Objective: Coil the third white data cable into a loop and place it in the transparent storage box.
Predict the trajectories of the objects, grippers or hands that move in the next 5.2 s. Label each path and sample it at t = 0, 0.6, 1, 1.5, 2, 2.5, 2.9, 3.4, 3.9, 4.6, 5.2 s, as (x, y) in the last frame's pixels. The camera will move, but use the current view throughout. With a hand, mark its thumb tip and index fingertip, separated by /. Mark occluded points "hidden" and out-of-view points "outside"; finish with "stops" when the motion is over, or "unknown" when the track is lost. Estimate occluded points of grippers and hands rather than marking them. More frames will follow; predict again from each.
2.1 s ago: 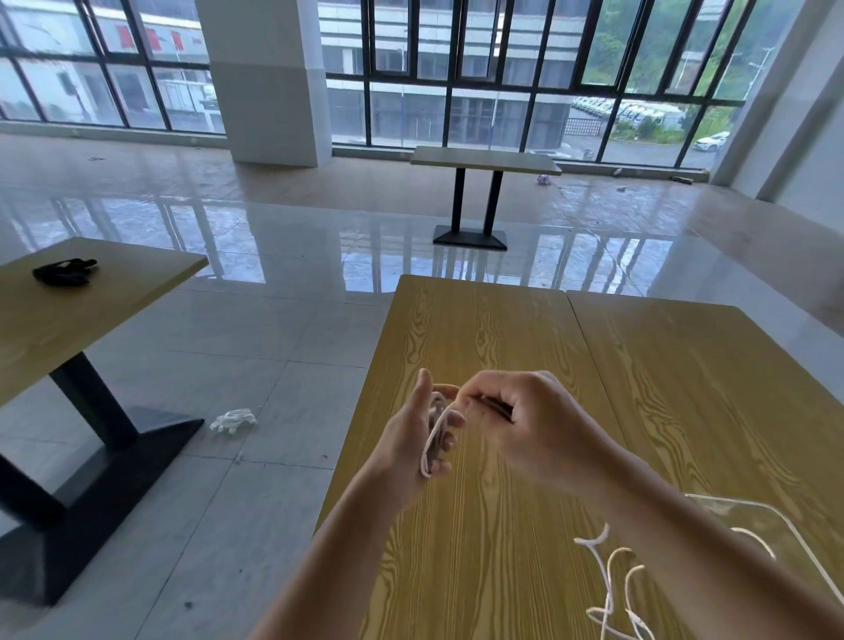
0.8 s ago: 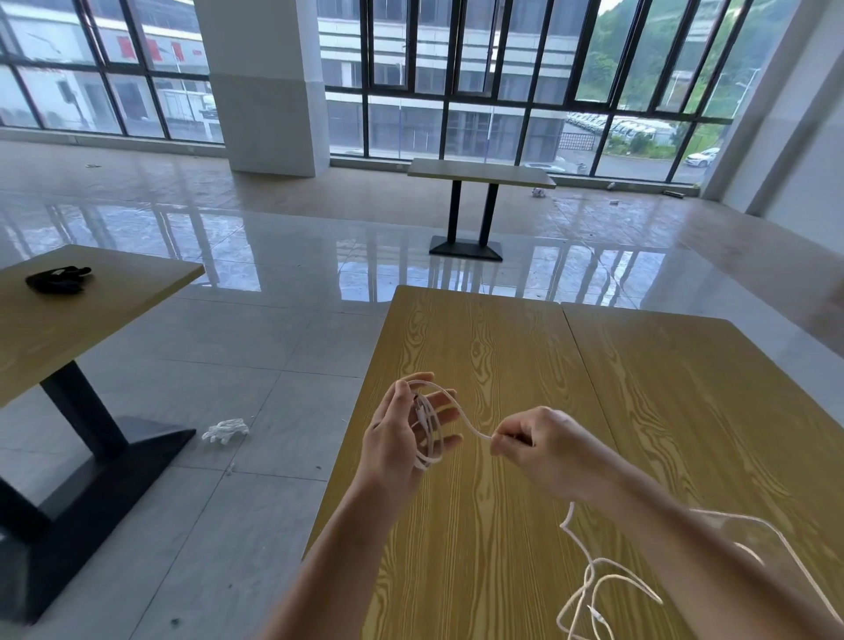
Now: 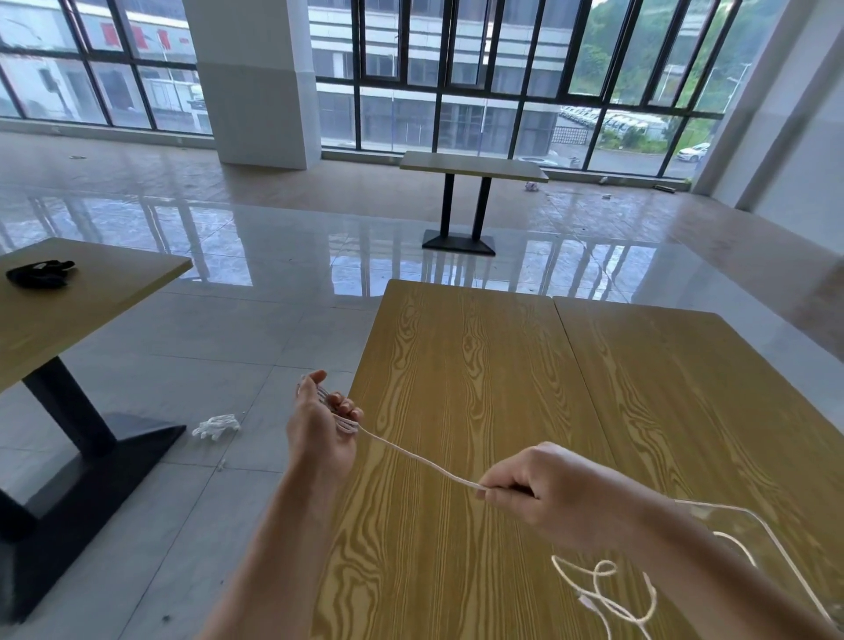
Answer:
white data cable: (340, 416) (393, 427) (426, 403) (421, 393) (366, 408) (414, 420) (445, 439) (447, 466) (414, 421) (403, 417) (445, 438)
left hand: (313, 382)/(331, 376) (376, 374)/(404, 377) (403, 348)/(432, 355) (390, 345)/(413, 349) (332, 358)/(352, 361) (402, 359)/(433, 366) (455, 384)/(490, 403) (468, 416)/(490, 437) (406, 375)/(443, 376) (386, 379)/(402, 381) (444, 374)/(470, 400)
right hand: (483, 487)/(488, 507) (502, 400)/(495, 404) (497, 435)/(481, 435) (450, 475)/(434, 484) (485, 473)/(477, 494) (482, 405)/(479, 433) (484, 391)/(496, 416) (479, 384)/(489, 408) (517, 378)/(511, 388) (459, 463)/(465, 481) (468, 409)/(460, 425)

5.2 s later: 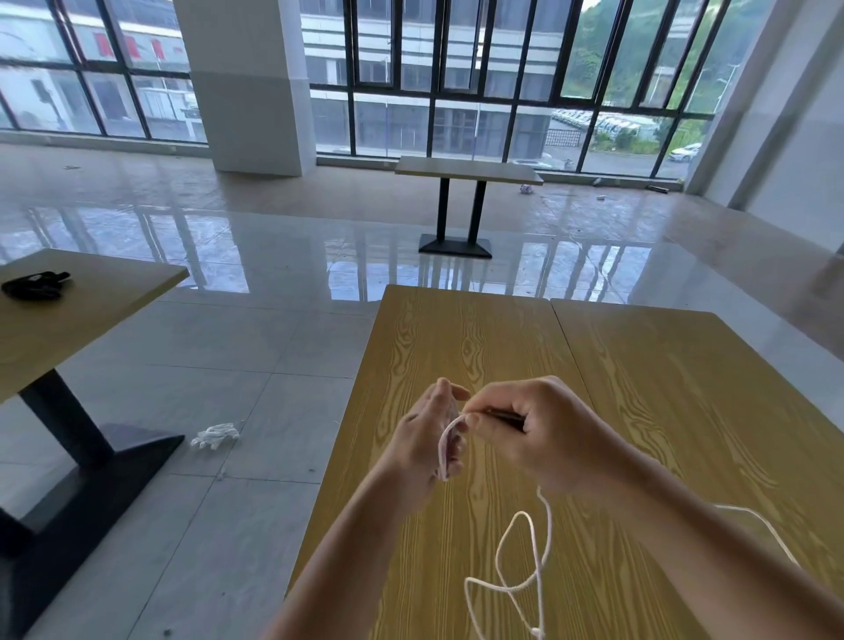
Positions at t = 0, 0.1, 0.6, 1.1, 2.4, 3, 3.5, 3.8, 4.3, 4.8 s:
white data cable: (447, 446) (455, 445) (453, 478) (419, 433) (429, 447) (461, 468) (416, 422) (418, 419) (384, 419) (389, 424)
left hand: (444, 381)/(471, 406) (451, 380)/(484, 413) (484, 417)/(498, 450) (408, 381)/(444, 397) (420, 374)/(449, 395) (503, 439)/(508, 455) (403, 371)/(440, 381) (393, 370)/(425, 382) (356, 371)/(385, 382) (365, 363)/(402, 382)
right hand: (470, 417)/(462, 433) (473, 404)/(468, 417) (473, 424)/(470, 429) (508, 398)/(500, 409) (476, 401)/(468, 419) (474, 400)/(480, 409) (514, 401)/(509, 418) (480, 436)/(496, 469) (464, 461)/(475, 489) (460, 413)/(454, 433)

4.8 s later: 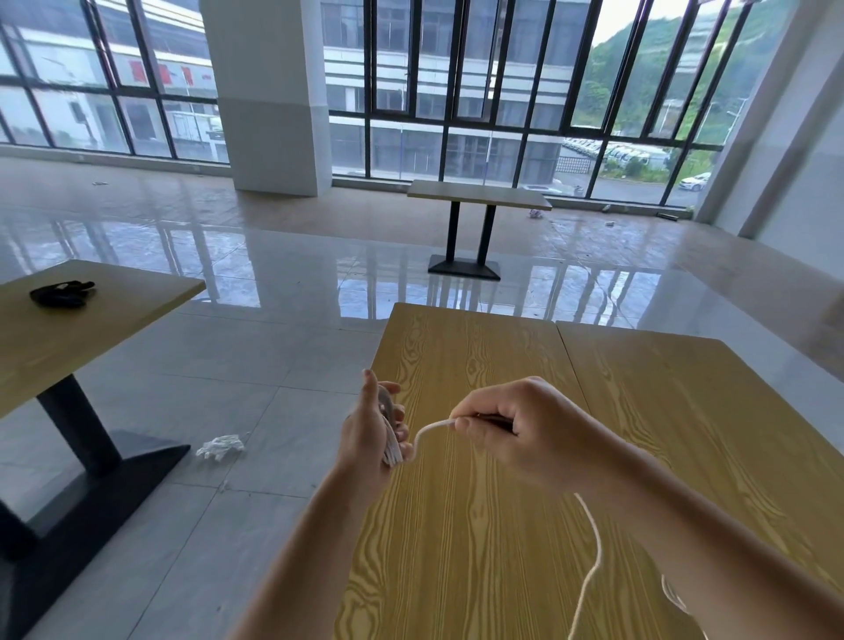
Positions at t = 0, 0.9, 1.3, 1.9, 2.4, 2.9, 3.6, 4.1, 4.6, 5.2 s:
white data cable: (392, 430) (441, 467) (419, 434) (389, 440) (444, 465) (460, 485) (430, 440) (403, 454) (445, 475) (459, 474)
left hand: (371, 372)/(406, 392) (465, 413)/(474, 435) (408, 382)/(442, 382) (373, 390)/(395, 399) (449, 400)/(474, 449) (495, 443)/(507, 457) (412, 397)/(441, 391) (392, 398)/(414, 408) (438, 392)/(491, 454) (489, 444)/(512, 445)
right hand: (458, 420)/(452, 439) (468, 396)/(468, 408) (490, 409)/(482, 421) (456, 475)/(462, 497) (456, 411)/(469, 423) (470, 411)/(480, 415) (480, 436)/(471, 444) (455, 473)/(453, 494) (448, 424)/(448, 423) (453, 427)/(449, 433)

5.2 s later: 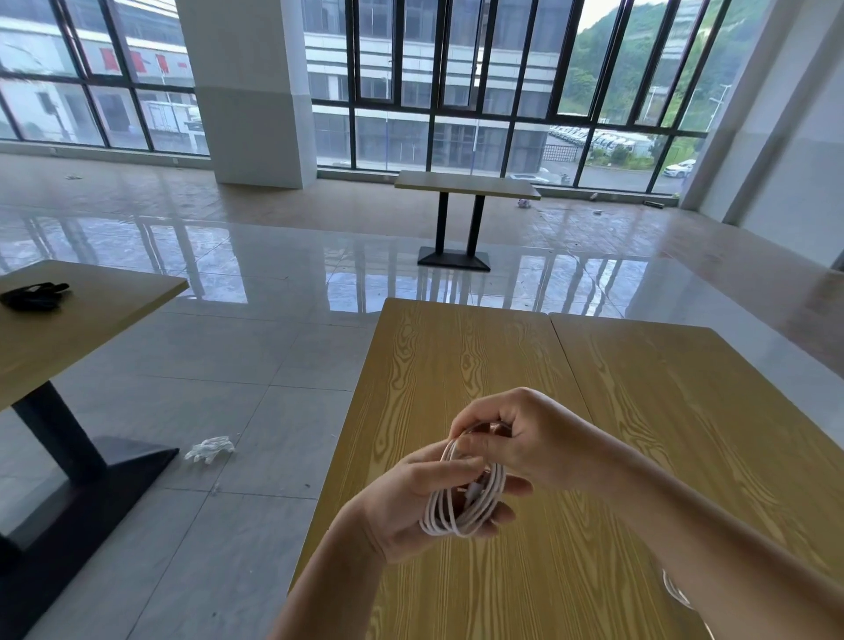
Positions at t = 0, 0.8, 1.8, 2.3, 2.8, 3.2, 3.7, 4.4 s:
white data cable: (463, 491) (461, 452) (474, 430) (472, 430) (476, 438) (472, 429) (453, 424) (443, 419)
left hand: (495, 460)/(518, 457) (452, 420)/(469, 408) (452, 401)/(475, 388) (448, 399)/(471, 389) (458, 405)/(482, 397) (450, 395)/(471, 387) (430, 394)/(450, 384) (408, 393)/(424, 382)
right hand: (455, 440)/(451, 446) (468, 406)/(452, 413) (512, 410)/(508, 412) (506, 412)/(503, 400) (481, 429)/(487, 409) (475, 439)/(472, 429) (500, 431)/(481, 454) (483, 477)/(492, 495)

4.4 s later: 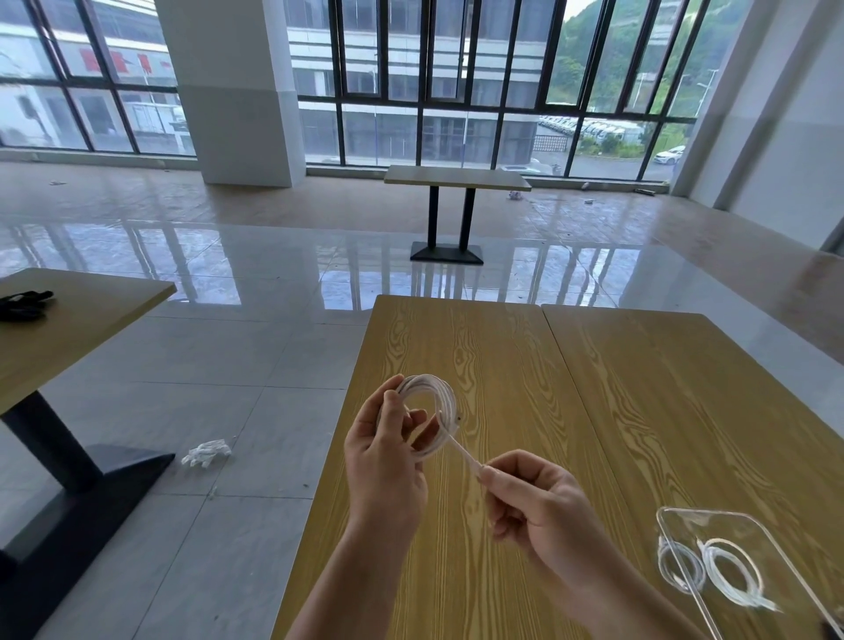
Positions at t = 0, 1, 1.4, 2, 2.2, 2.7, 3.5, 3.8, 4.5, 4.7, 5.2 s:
white data cable: (429, 417) (471, 434) (492, 442) (483, 501) (482, 495) (483, 498) (472, 480) (460, 472) (470, 473) (463, 467) (471, 457)
left hand: (393, 392)/(409, 381) (439, 415)/(457, 401) (473, 416)/(475, 398) (489, 470)/(498, 455) (478, 464)/(489, 451) (476, 462)/(484, 455) (459, 439)/(466, 432) (449, 429)/(459, 422) (467, 426)/(477, 422) (458, 420)/(465, 414) (500, 479)/(474, 396)
right hand: (470, 475)/(479, 493) (500, 455)/(463, 447) (496, 442)/(482, 455) (482, 490)/(486, 510) (478, 465)/(475, 475) (479, 478)/(478, 488) (492, 447)/(481, 443) (496, 445)/(478, 454) (473, 480)/(469, 419) (481, 478)/(465, 442) (489, 473)/(492, 442)

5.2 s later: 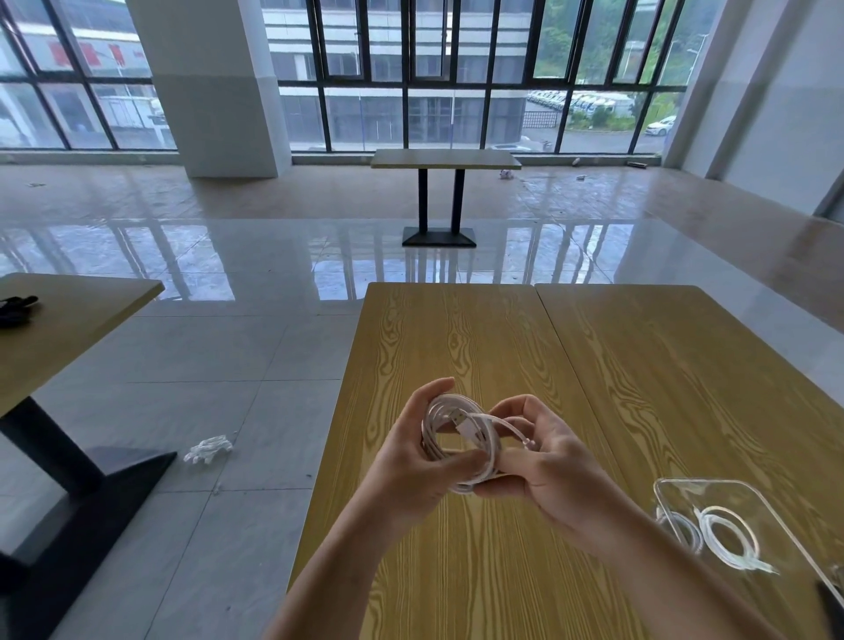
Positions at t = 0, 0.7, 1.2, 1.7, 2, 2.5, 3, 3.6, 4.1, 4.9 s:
white data cable: (462, 442) (460, 433) (432, 427) (443, 421) (450, 423) (436, 415) (433, 410) (474, 429) (478, 440) (485, 461)
left hand: (491, 462)/(462, 381) (463, 442)/(446, 388) (421, 430)/(424, 404) (417, 411)/(428, 384) (452, 413)/(449, 391) (413, 402)/(436, 403) (405, 397)/(423, 395) (458, 408)/(476, 413) (464, 418)/(486, 427) (494, 446)/(495, 418)
right hand: (481, 457)/(482, 425) (497, 416)/(483, 449) (553, 399)/(537, 440) (490, 422)/(476, 406) (485, 424)/(481, 395) (490, 415)/(485, 436) (482, 436)/(444, 440) (488, 453)/(488, 420) (495, 456)/(484, 438) (499, 440)/(505, 427)

